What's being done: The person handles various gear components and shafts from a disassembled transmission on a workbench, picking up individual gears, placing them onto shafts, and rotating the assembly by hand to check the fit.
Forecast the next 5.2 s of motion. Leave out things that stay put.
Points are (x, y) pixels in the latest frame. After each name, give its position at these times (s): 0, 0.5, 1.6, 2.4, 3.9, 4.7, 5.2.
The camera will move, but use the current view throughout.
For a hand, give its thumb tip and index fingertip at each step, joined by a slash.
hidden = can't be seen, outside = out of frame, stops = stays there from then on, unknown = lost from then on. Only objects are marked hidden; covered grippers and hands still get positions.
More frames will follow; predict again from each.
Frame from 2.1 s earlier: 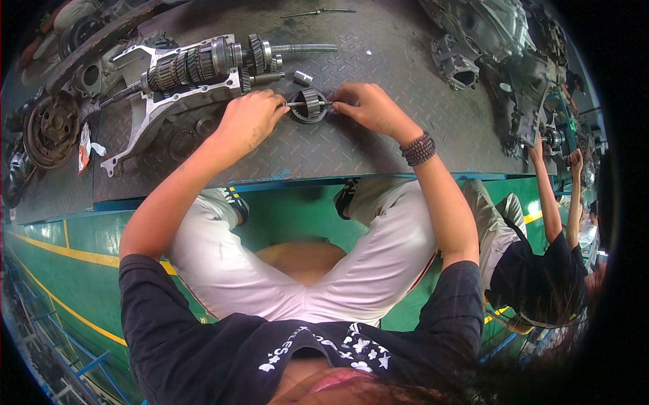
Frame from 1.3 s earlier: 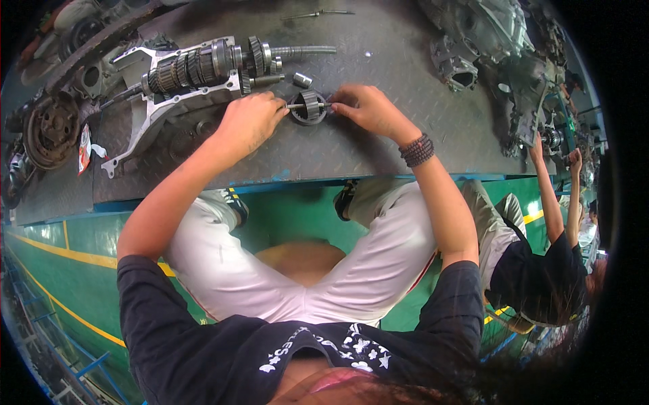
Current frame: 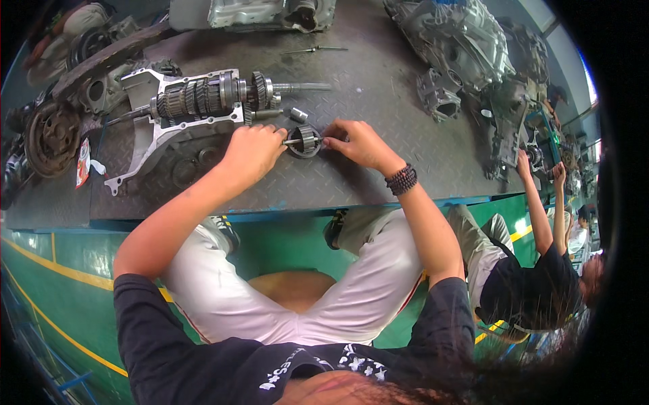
left hand: (282, 148)/(278, 136) (283, 148)/(279, 137) (283, 149)/(278, 138) (281, 147)/(274, 140) (262, 97)/(258, 77) (251, 99)/(258, 67) (241, 124)/(253, 75)

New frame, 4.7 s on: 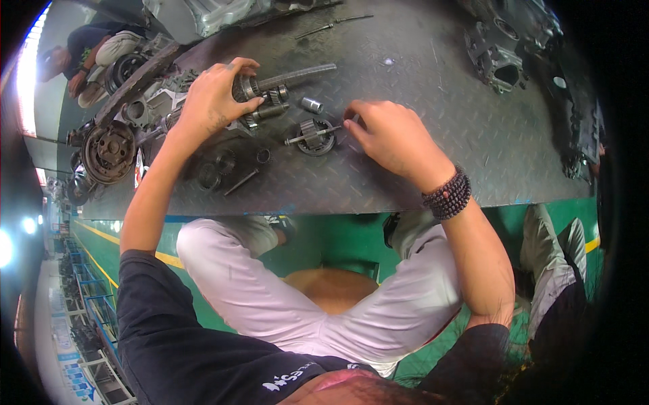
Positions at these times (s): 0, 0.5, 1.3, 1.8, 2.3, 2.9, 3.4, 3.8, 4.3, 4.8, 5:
small splined steel gear hub: (311, 134) (311, 134) (331, 128) (332, 126) (328, 130) (324, 138) (308, 152) (308, 146) (292, 126) (307, 144) (300, 142)
long steel bolt: (316, 134) (312, 136) (334, 122) (317, 129) (300, 136) (307, 141) (292, 140) (281, 139) (298, 123) (287, 144) (311, 140)
left hand: (256, 99)/(254, 64) (234, 131)/(228, 82) (319, 152)/(314, 115) (317, 145)/(313, 123) (307, 139)/(308, 118) (314, 157)/(309, 117) (303, 169)/(298, 114) (295, 139)/(297, 113) (270, 124)/(286, 107) (272, 139)/(274, 115) (282, 147)/(283, 125)
right hand: (352, 124)/(354, 119) (350, 130)/(349, 121) (346, 131)/(331, 106) (339, 145)/(321, 110) (338, 149)/(316, 107) (323, 161)/(316, 121) (311, 174)/(301, 130) (307, 137)/(303, 109) (313, 116)/(287, 91) (318, 152)/(323, 145) (322, 148)/(330, 140)

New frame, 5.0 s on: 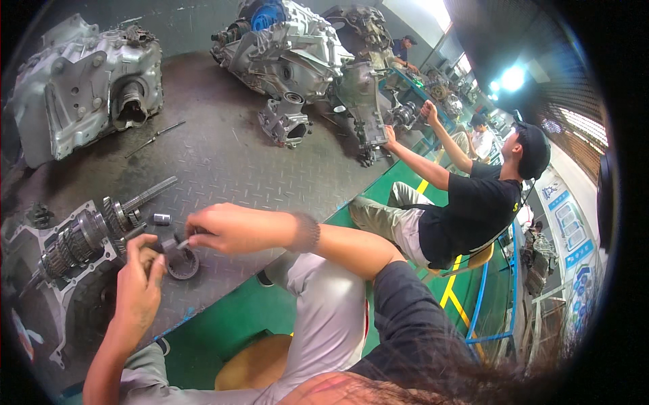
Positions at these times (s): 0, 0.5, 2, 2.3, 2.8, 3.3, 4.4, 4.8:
small splined steel gear hub: (171, 251) (169, 254) (154, 242) (154, 249) (163, 277) (162, 273) (174, 252) (177, 252)
long steel bolt: (182, 245) (164, 258) (142, 245) (166, 246) (168, 255) (170, 264) (176, 242) (178, 242)
left hand: (158, 262)/(151, 242) (152, 266)/(134, 247) (126, 238)/(131, 236) (134, 250)/(137, 235) (151, 270)/(160, 257) (152, 263)/(162, 254) (157, 256)/(166, 235) (160, 253)/(168, 232)
right hand: (193, 247)/(194, 240) (188, 246)/(192, 244) (164, 236)/(182, 256) (167, 237)/(181, 258) (169, 257)/(190, 279) (168, 252)/(185, 272) (174, 231)/(189, 232) (176, 234)/(185, 229)

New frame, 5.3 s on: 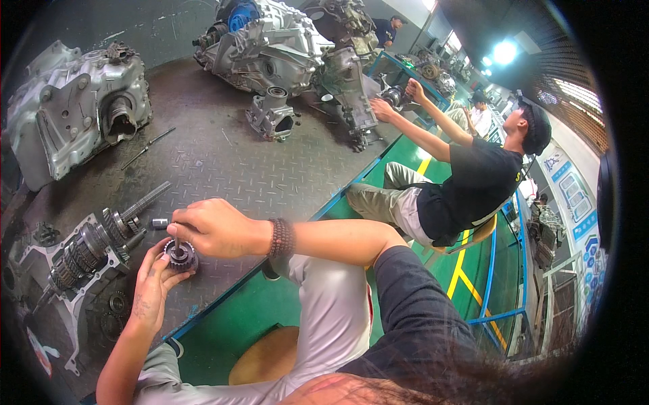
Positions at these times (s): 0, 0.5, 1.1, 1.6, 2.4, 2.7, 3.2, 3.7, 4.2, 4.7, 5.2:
small splined steel gear hub: (180, 254) (177, 249) (175, 257) (168, 249) (167, 250) (167, 255) (166, 250) (181, 259) stops
long steel bolt: (177, 242) (175, 236) (175, 236) (175, 228) (180, 226) (180, 227) (180, 230) (181, 225) (171, 229) (171, 237) (172, 245)
left hand: (163, 253)/(171, 239) (162, 250)/(169, 239) (186, 264)/(179, 242) (146, 244)/(180, 239) (140, 229)/(186, 245) (138, 231)/(184, 255) (176, 250)/(174, 235) (195, 272)/(175, 233) (194, 272)/(170, 239) (190, 275)/(170, 244) (186, 276)/(165, 237)
right hand: (173, 232)/(187, 230) (172, 226)/(183, 224) (172, 214)/(183, 227) (183, 198)/(186, 222) (181, 200)/(185, 230) (180, 200)/(188, 229) (179, 204)/(187, 225) (178, 207)/(181, 209) (173, 237)/(175, 230) (176, 241)/(175, 233) (176, 252)/(172, 243)

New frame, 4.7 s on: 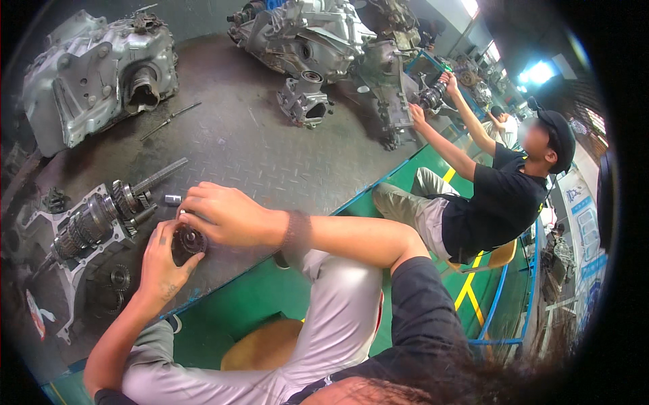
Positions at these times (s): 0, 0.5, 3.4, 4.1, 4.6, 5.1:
long steel bolt: (182, 217) (182, 225) (204, 211) stops
right hand: (186, 222)/(186, 213) (185, 234)/(182, 223) (203, 194)/(202, 195) stops

